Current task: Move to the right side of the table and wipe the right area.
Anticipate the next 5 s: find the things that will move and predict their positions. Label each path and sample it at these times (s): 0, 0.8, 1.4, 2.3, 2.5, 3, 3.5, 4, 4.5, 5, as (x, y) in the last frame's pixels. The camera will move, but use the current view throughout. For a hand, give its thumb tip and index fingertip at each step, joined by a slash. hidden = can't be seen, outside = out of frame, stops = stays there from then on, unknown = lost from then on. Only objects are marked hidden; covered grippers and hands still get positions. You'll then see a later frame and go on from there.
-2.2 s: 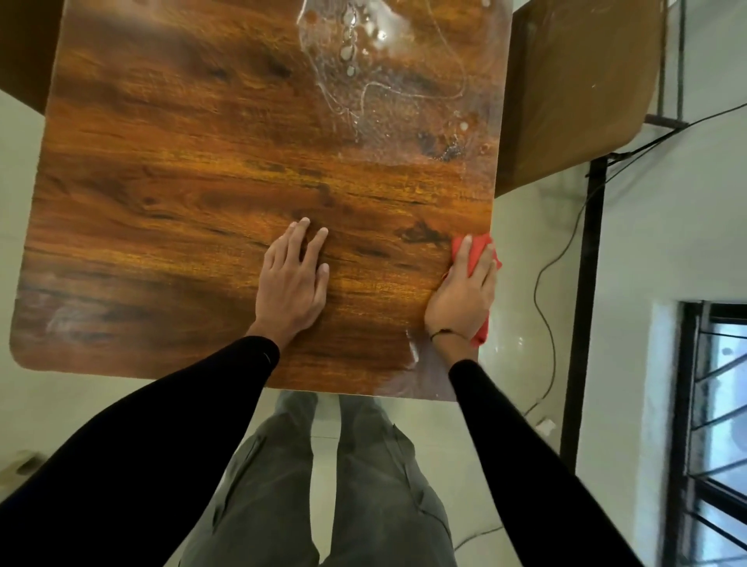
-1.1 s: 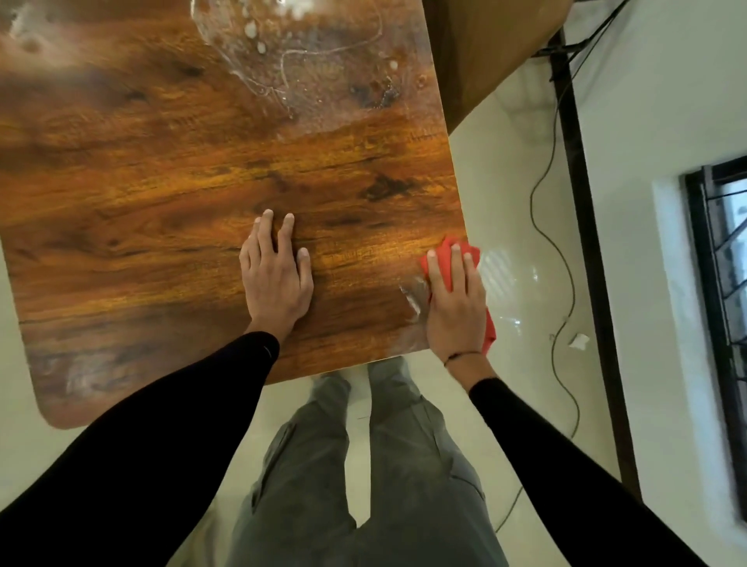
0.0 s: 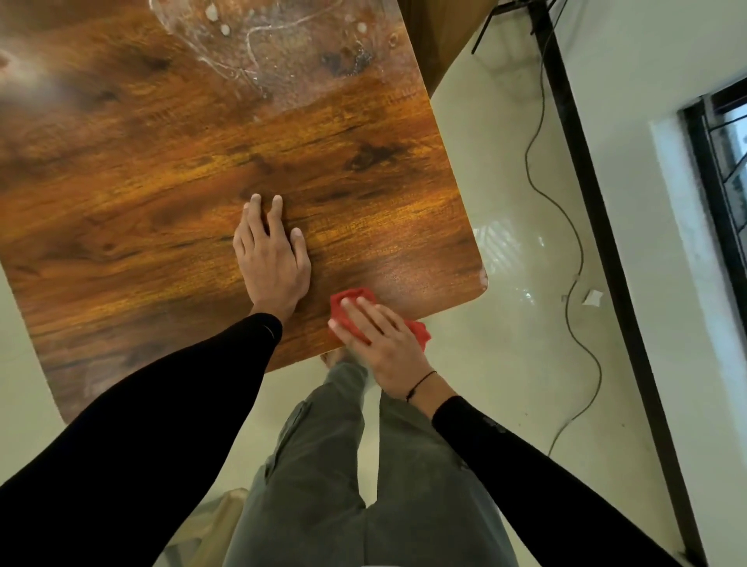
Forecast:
red cleaning cloth: (371, 317) (463, 220) (458, 229) (419, 108) (408, 71) (302, 74) (289, 101) (260, 165) (280, 250) (216, 233)
left hand: (291, 226)/(271, 198) (292, 227)/(270, 198) (292, 224)/(269, 197) (291, 222)/(266, 196) (291, 222)/(267, 196) (290, 222)/(267, 197) (289, 224)/(267, 199) (277, 228)/(255, 214) (301, 308)/(267, 338) (300, 341)/(284, 375)
right hand: (367, 335)/(337, 313) (445, 236)/(441, 199) (454, 252)/(446, 218) (423, 121)/(403, 90) (408, 89)/(388, 50) (288, 84)/(249, 75) (275, 105)/(237, 91) (258, 175)/(217, 165) (295, 255)/(253, 269) (196, 233)/(157, 229)

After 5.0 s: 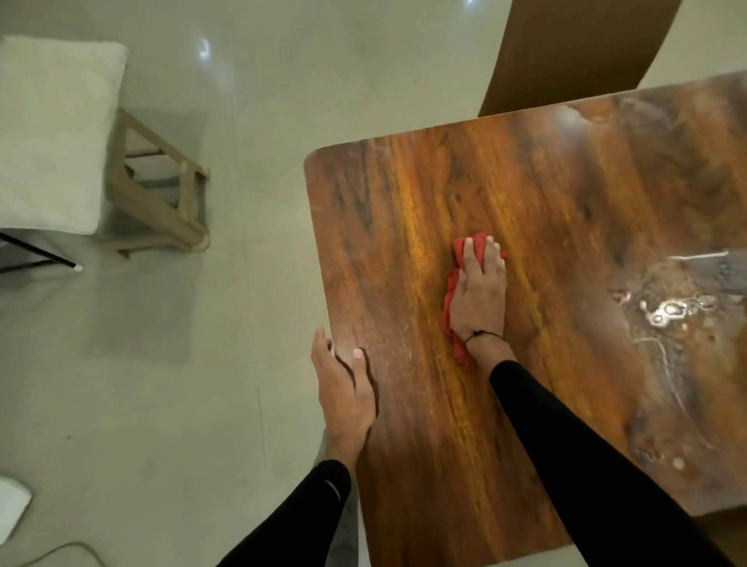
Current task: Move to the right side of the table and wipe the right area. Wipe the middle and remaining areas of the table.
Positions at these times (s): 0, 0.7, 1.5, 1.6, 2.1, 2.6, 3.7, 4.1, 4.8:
red cleaning cloth: (467, 286) (400, 167) (321, 202) (336, 203) (345, 250) (394, 358) (416, 558) (536, 560) outside
left hand: (354, 350)/(323, 328) (336, 340)/(348, 353) (309, 254)/(337, 280) (310, 254)/(339, 281) (297, 252)/(336, 280) (288, 299)/(334, 313) (278, 486)/(315, 469) outside outside
right hand: (469, 271)/(474, 240) (389, 155)/(381, 133) (310, 201)/(288, 184) (323, 197)/(302, 183) (336, 252)/(317, 229) (392, 322)/(377, 301) (405, 498)/(392, 509) (547, 510)/(518, 505) outside

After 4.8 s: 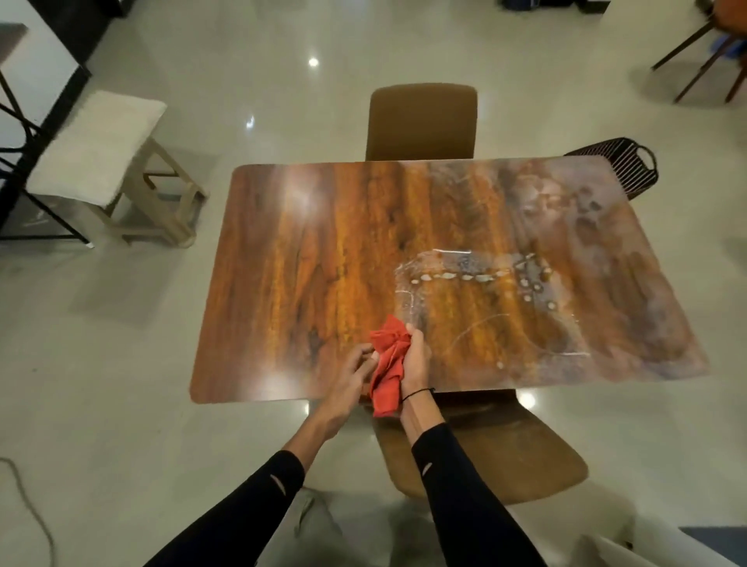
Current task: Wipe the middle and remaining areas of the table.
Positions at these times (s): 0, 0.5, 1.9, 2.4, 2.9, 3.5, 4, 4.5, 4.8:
red cleaning cloth: (389, 364) (432, 356) (430, 322) (426, 316) (393, 334) (396, 364) (427, 330) (521, 339) (516, 344)
left hand: (374, 350)/(386, 348) (432, 339)/(437, 342) (394, 300)/(399, 306) (366, 313)/(361, 304) (332, 317)/(330, 303) (338, 332)/(335, 314) (349, 334)/(342, 319) (385, 323)/(374, 310) (390, 325)/(374, 310)
right hand: (406, 326)/(385, 335) (436, 343)/(439, 329) (447, 310)/(455, 310) (405, 327)/(403, 299) (383, 363)/(362, 344) (397, 402)/(367, 392) (397, 336)/(400, 307) (497, 341)/(501, 316) (491, 330)/(512, 315)

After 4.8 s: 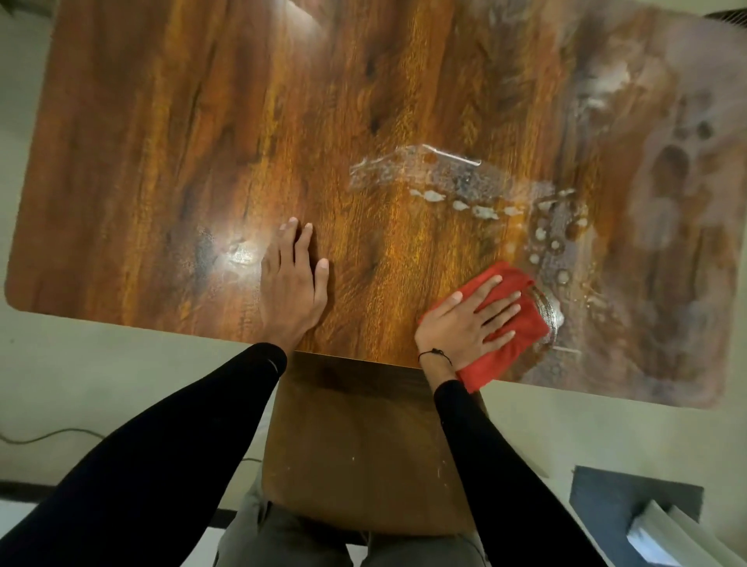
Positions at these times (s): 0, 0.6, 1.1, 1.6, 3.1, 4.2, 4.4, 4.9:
red cleaning cloth: (490, 324) (427, 153) (448, 179) (412, 228) (510, 136) (550, 12) (507, 34) outside
left hand: (319, 256)/(302, 226) (325, 260)/(301, 225) (328, 261)/(298, 223) (349, 253)/(314, 213) (410, 134)/(388, 96) (434, 87)/(407, 26) stops
right hand: (463, 295)/(502, 281) (386, 155)/(394, 112) (407, 179)/(407, 136) (380, 254)/(363, 212) (478, 143)/(476, 100) outside (475, 26)/outside outside

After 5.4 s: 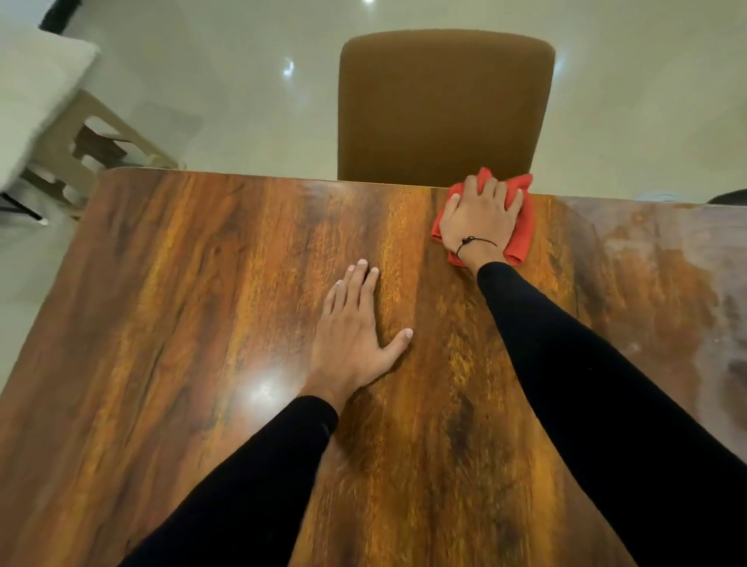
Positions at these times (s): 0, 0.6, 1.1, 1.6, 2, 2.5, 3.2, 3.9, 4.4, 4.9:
red cleaning cloth: (486, 217) (433, 211) (647, 224) (613, 221) (731, 226) (734, 253) (738, 327) (743, 275) (691, 352) (648, 342)
left hand: (413, 325)/(372, 268) (391, 325)/(350, 269) (406, 328)/(366, 272) (553, 312)/(513, 252) (556, 312)/(523, 251) (629, 326)/(616, 268) (643, 332)/(618, 268) (629, 332)/(611, 266) (611, 312)/(616, 264) (618, 295)/(610, 254)
right hand: (459, 196)/(475, 187) (402, 194)/(408, 186) (619, 199)/(629, 194) (579, 204)/(585, 192) (704, 211)/(698, 192) (706, 233)/(738, 203) (707, 303)/outside (707, 272)/(698, 230) (645, 347)/(658, 301) (606, 337)/(611, 292)

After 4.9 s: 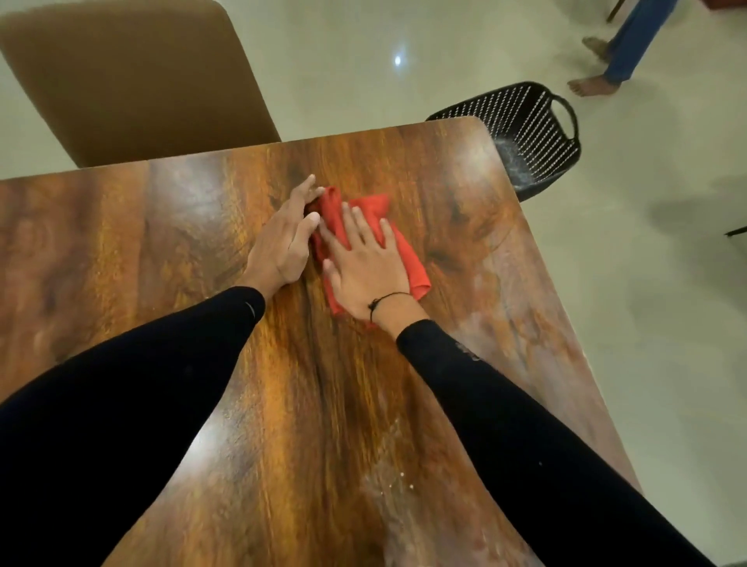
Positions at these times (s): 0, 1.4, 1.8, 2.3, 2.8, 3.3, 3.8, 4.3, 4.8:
red cleaning cloth: (368, 249) (482, 378) (467, 348) (492, 414) (423, 534) outside (480, 537) (600, 499) (594, 494)
left hand: (317, 211)/(314, 178) (358, 252)/(346, 220) (331, 342)/(331, 302) (343, 357)/(333, 309) (338, 367)/(329, 323) (328, 473)/(336, 421) (346, 484)/(346, 423) (437, 532)/(426, 444) (431, 525)/(424, 440)
right hand: (327, 253)/(327, 213) (446, 363)/(471, 320) (430, 333)/(459, 291) (449, 405)/(475, 354) (374, 534)/(389, 469) outside/(397, 523) (440, 507)/(488, 465) (564, 468)/(604, 432) (550, 491)/(570, 437)

